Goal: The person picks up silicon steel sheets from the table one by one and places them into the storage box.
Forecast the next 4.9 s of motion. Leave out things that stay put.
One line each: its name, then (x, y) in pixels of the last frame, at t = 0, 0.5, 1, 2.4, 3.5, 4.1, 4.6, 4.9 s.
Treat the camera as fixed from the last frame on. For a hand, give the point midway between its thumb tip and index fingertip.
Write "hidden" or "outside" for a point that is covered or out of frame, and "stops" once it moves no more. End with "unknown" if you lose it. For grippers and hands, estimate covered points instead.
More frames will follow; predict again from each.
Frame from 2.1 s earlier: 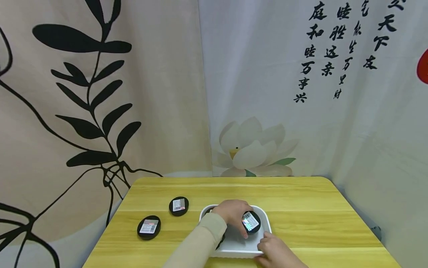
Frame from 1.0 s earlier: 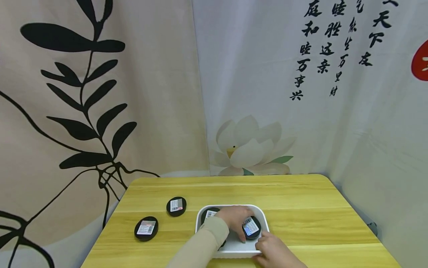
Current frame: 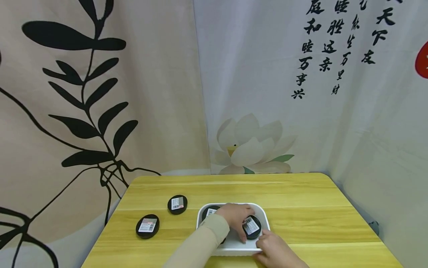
left hand: (245, 229) (245, 218) (235, 210) (209, 205) (186, 204) (178, 205) (174, 206) (173, 206)

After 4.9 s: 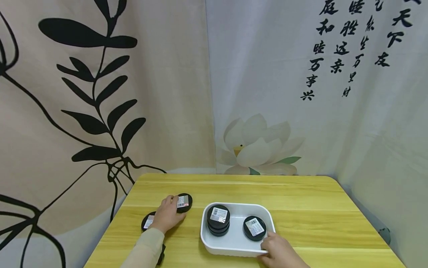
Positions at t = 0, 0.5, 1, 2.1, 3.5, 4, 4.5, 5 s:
black round labeled disc: (183, 203) (183, 202) (182, 202) (182, 202) (192, 193) (200, 190) (208, 188) (218, 190)
left hand: (178, 204) (179, 204) (178, 202) (178, 203) (188, 194) (196, 191) (204, 189) (214, 191)

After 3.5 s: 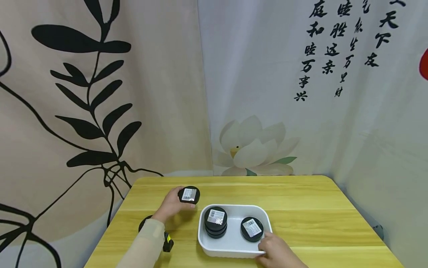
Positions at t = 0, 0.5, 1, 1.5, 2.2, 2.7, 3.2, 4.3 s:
black round labeled disc: (189, 195) (197, 192) (205, 190) (215, 192) (228, 197) (236, 203) (243, 206) (250, 219)
left hand: (185, 196) (193, 193) (201, 191) (211, 193) (224, 198) (232, 203) (239, 207) (245, 220)

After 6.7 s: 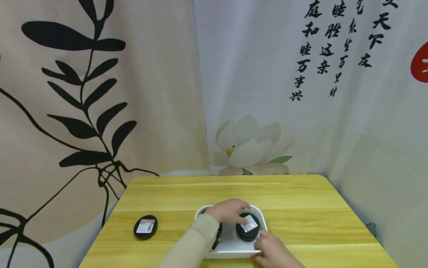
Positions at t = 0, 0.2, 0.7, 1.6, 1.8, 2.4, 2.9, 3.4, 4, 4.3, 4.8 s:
left hand: (245, 215) (242, 207) (231, 201) (214, 204) (206, 203) (194, 205) (183, 208) (168, 211) (156, 216) (152, 218) (147, 222)

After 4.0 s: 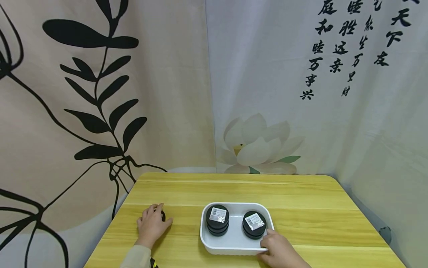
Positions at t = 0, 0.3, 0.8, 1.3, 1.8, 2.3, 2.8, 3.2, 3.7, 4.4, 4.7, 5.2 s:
black round labeled disc: (156, 220) (156, 220) (155, 220) (155, 219) (155, 218) (159, 209) (164, 206) (170, 204) (180, 203) (190, 202) (192, 201) (198, 199)
left hand: (164, 211) (160, 213) (155, 216) (153, 218) (152, 217) (156, 208) (162, 204) (168, 202) (178, 201) (188, 200) (190, 199) (195, 197)

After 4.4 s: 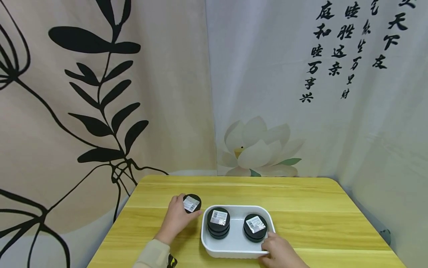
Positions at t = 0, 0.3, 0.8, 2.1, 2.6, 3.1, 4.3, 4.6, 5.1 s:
black round labeled disc: (191, 203) (193, 203) (199, 200) (215, 200) (221, 202) (226, 204) (240, 211) (242, 211) (248, 213)
left hand: (189, 202) (191, 201) (196, 199) (213, 199) (219, 201) (226, 204) (239, 212) (242, 213) (247, 214)

